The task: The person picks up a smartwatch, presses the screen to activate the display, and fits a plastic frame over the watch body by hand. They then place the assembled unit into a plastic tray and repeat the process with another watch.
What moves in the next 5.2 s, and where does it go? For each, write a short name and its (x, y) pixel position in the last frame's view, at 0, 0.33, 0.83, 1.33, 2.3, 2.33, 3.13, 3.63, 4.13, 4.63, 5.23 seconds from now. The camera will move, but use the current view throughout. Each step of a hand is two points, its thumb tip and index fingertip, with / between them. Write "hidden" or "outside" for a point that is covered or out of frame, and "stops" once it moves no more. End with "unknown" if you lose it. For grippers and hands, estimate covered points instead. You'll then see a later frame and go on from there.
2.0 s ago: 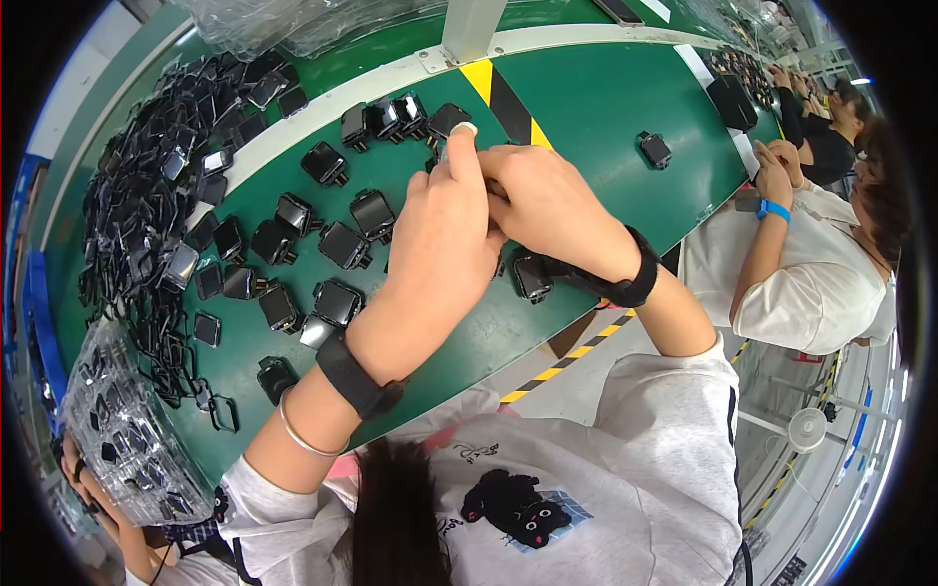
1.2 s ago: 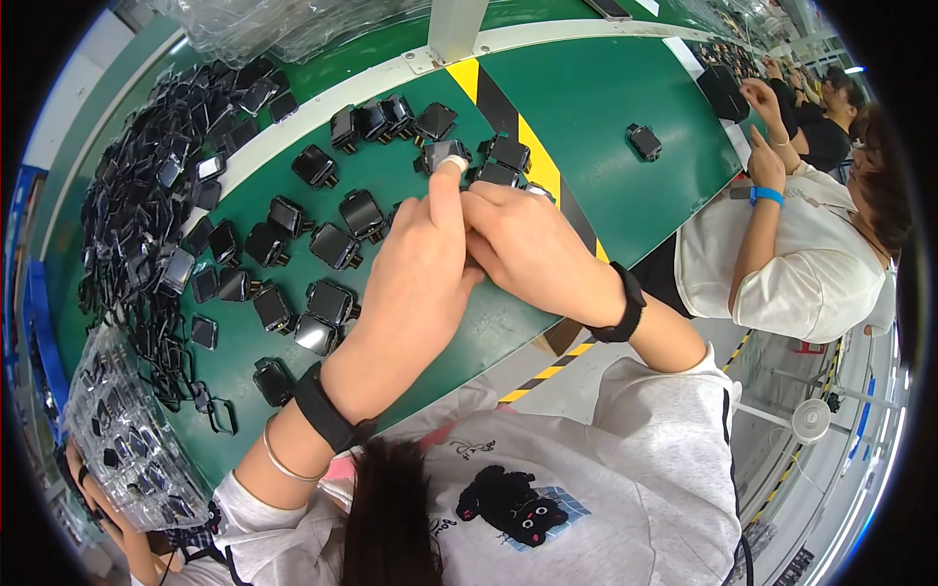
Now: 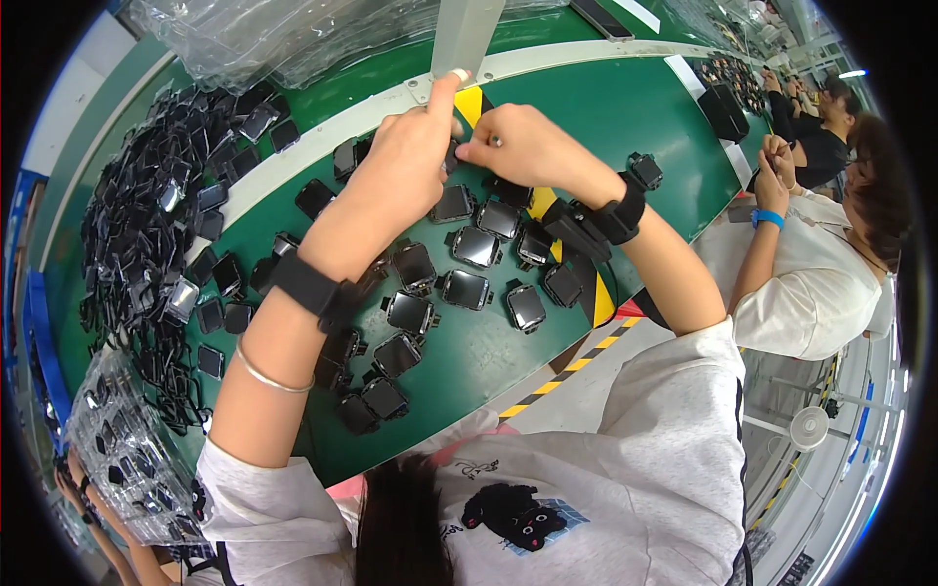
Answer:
left hand: (437, 171)/(456, 83) (438, 164)/(440, 73) (409, 174)/(388, 79) (393, 176)/(353, 82) (360, 198)/(318, 105) (360, 198)/(319, 105) (512, 197)/(497, 116) (494, 238)/(476, 134) (493, 229)/(485, 141) (534, 254)/(559, 174) (549, 312)/(575, 224)
right hand: (474, 148)/(488, 139) (473, 126)/(477, 125) (398, 127)/(420, 118) (387, 129)/(399, 116) (344, 150)/(369, 141) (350, 147)/(374, 138) (509, 170)/(510, 160) (498, 211)/(504, 202) (503, 195)/(517, 192) (550, 230)/(560, 233) (567, 278)/(573, 268)

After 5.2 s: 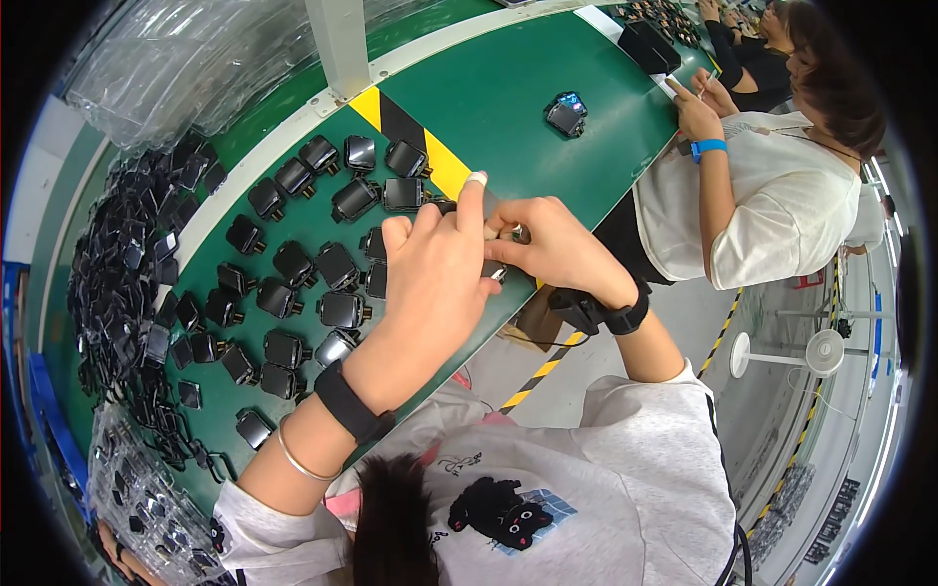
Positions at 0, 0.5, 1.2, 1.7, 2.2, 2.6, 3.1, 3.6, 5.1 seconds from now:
black smartwatch body: (254, 429) (254, 429) (254, 429) (254, 429) (254, 429) (254, 429) (254, 429) (254, 429) (245, 482)
left hand: (486, 283)/(482, 187) (465, 296)/(454, 194) (450, 301)/(436, 219) (121, 392)/(118, 352) (124, 472)/(120, 463) (144, 501)/(139, 494) (168, 565)/(159, 561) (177, 511)/(172, 494) (250, 503)/(222, 478)
right hand: (498, 245)/(502, 234) (508, 266)/(516, 253) (465, 282)/(476, 275) (546, 273)/(540, 273) (556, 267)/(549, 271) (473, 415)/(459, 403) (307, 554)/(250, 524) (276, 470)/(230, 433) (223, 488)/(204, 469)

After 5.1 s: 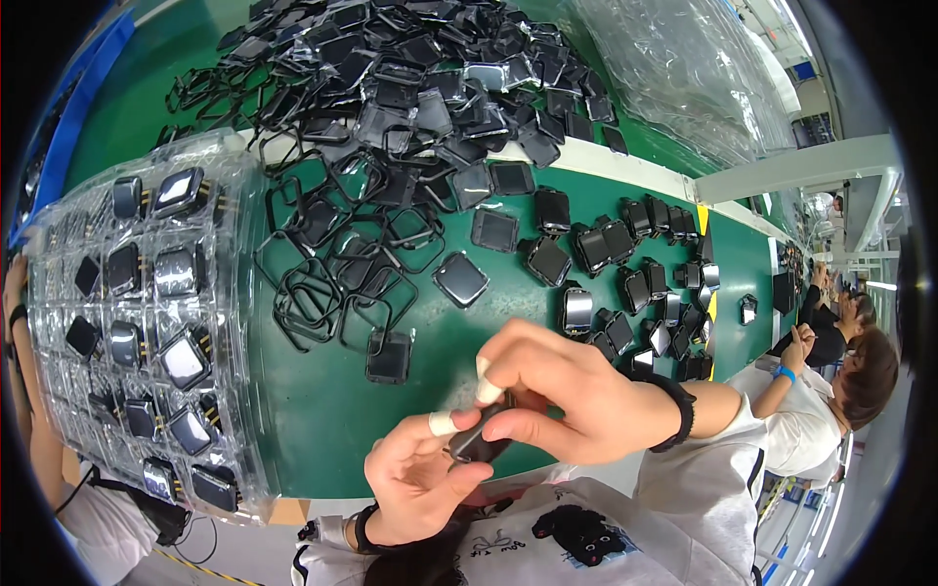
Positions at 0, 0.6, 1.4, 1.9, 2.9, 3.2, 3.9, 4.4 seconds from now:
black smartwatch body: (481, 435) (438, 425) (464, 429) (471, 425) (462, 398) (392, 373) (530, 376) (516, 380)
black-framed watch screen cover: hidden hidden hidden hidden hidden hidden (577, 421) (553, 421)
bunch of black plastic frames: (205, 94) (205, 94) (205, 94) (221, 112) (299, 208) stops
left hand: (474, 465)/(458, 417) (426, 458)/(416, 395) (448, 457)/(441, 397) (449, 454)/(444, 401) (457, 421)/(449, 393) (398, 395)/(373, 360) (549, 422)/(504, 341) (526, 425)/(486, 348)
right hand: (489, 438)/(486, 399) (508, 59)/(522, 22) (486, 208)/(460, 150) (170, 137)/(174, 115) (457, 214)/(416, 166) (536, 250)/(518, 195) (596, 459)/(605, 475) (582, 421)/(597, 436)

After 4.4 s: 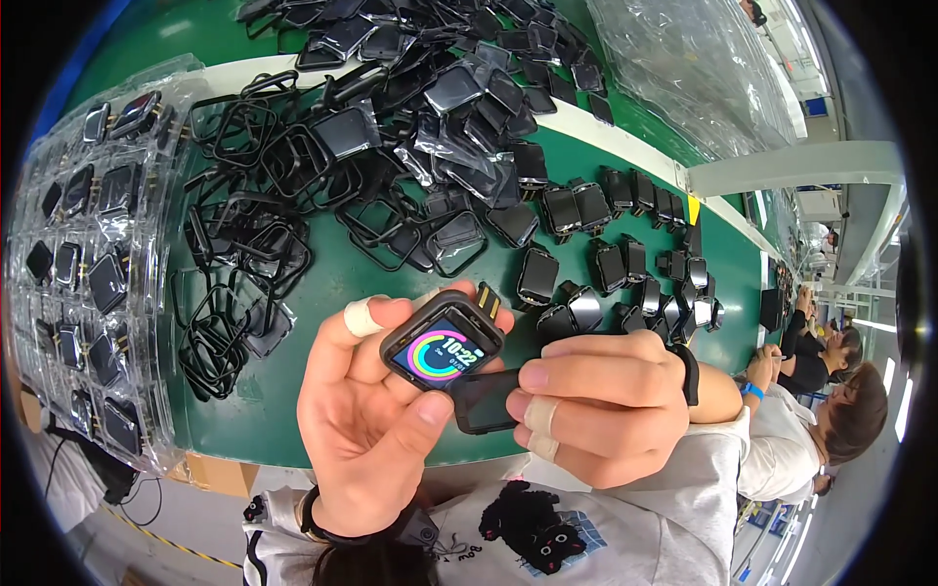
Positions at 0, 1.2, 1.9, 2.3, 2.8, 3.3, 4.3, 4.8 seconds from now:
black smartwatch body: (443, 343) (427, 343) (433, 351) (421, 376) (426, 403) (419, 383) (405, 369) (405, 369)
black smartwatch body: (536, 274) (536, 274) (536, 274) (536, 274) (536, 274) (536, 274) (542, 301) (372, 351)
black-framed watch screen cover: (487, 401) (458, 396) (430, 342) (421, 376) (426, 403) (419, 383) (405, 369) (405, 369)
left hand: (443, 397)/(397, 289) (435, 392)/(390, 301) (439, 395)/(418, 301) (429, 395)/(397, 341) (433, 413)/(398, 384) (435, 411)/(389, 369) (403, 399)/(387, 338) (381, 398)/(349, 300)
right hand: (525, 407)/(540, 428) (504, 418)/(516, 431) (467, 351)/(457, 307) (443, 391)/(438, 337) (438, 424)/(437, 378) (435, 405)/(428, 356) (530, 341)/(525, 284) (485, 307)/(475, 278)

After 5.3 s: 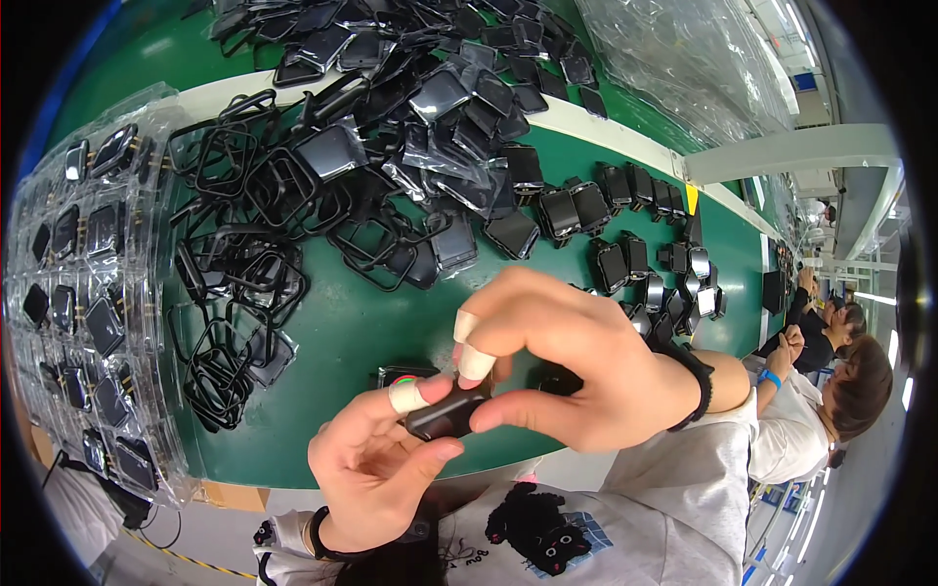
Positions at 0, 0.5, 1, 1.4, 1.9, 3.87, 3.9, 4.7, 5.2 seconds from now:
black smartwatch body: (447, 412) (426, 394) (416, 386) (419, 386) (426, 379) (402, 446) (388, 442) (414, 358) (414, 358)
black smartwatch body: (557, 212) (557, 212) (557, 212) (557, 212) (557, 212) hidden hidden (458, 415) (400, 375)
black-framed watch screen cover: hidden (471, 145) (494, 344) (488, 368) (440, 419) (402, 446) (387, 442) (414, 358) (414, 358)
left hand: (449, 447)/(425, 373) (429, 439)/(385, 357) (415, 430)/(380, 350) (419, 431)/(384, 353) (451, 425)/(410, 337) (410, 454)/(385, 423) (397, 454)/(369, 422) (438, 444)/(447, 370) (421, 418)/(372, 331)
right hand: (488, 414)/(475, 379) (506, 141)/(483, 114) (520, 321)/(549, 330) (518, 347)/(549, 362) (479, 417)/(470, 389) (524, 420)/(498, 372) (537, 367)/(520, 310) (497, 229)/(486, 177) (449, 242)/(446, 195)

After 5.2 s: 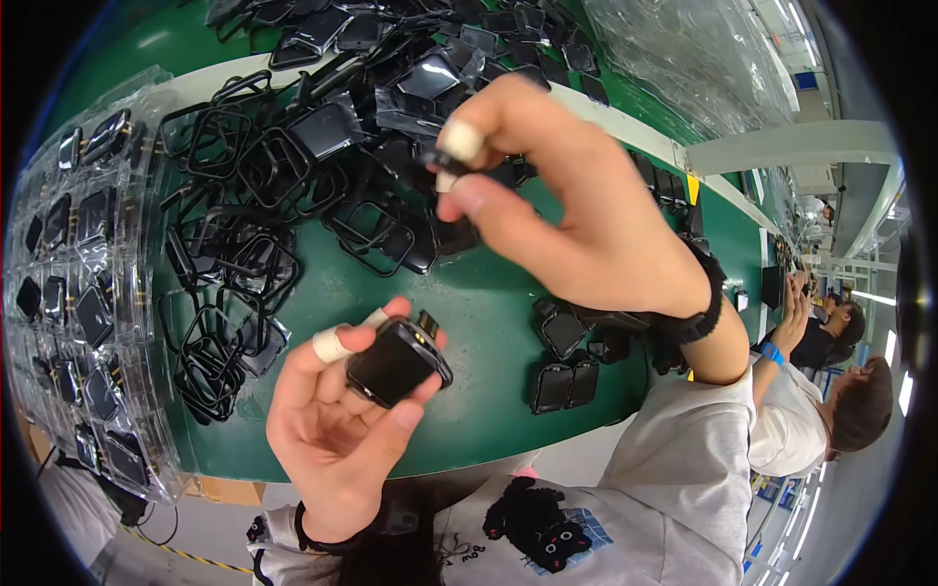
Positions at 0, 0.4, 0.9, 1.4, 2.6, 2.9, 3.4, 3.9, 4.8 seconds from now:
black smartwatch body: (397, 363) (432, 394) (422, 379) (383, 360) (444, 378) (442, 397) (455, 433) (455, 416) (437, 406)
black-framed watch screen cover: hidden (448, 177) (448, 177) (474, 330) (447, 370) (443, 393) (455, 433) (454, 418) (437, 406)
left hand: (419, 408)/(368, 316) (458, 435)/(419, 328) (415, 423)/(397, 342) (364, 398)/(347, 316) (465, 415)/(421, 325) (451, 409)/(417, 364) (450, 420)/(428, 413) (468, 440)/(422, 401) (435, 425)/(427, 394)
right hand: (449, 222)/(447, 173) (447, 371)/(430, 336) (468, 254)/(475, 197) (522, 343)/(548, 355) (479, 381)/(458, 339) (474, 406)/(457, 363) (472, 431)/(482, 400) (467, 429)/(464, 389) (528, 260)/(536, 188)

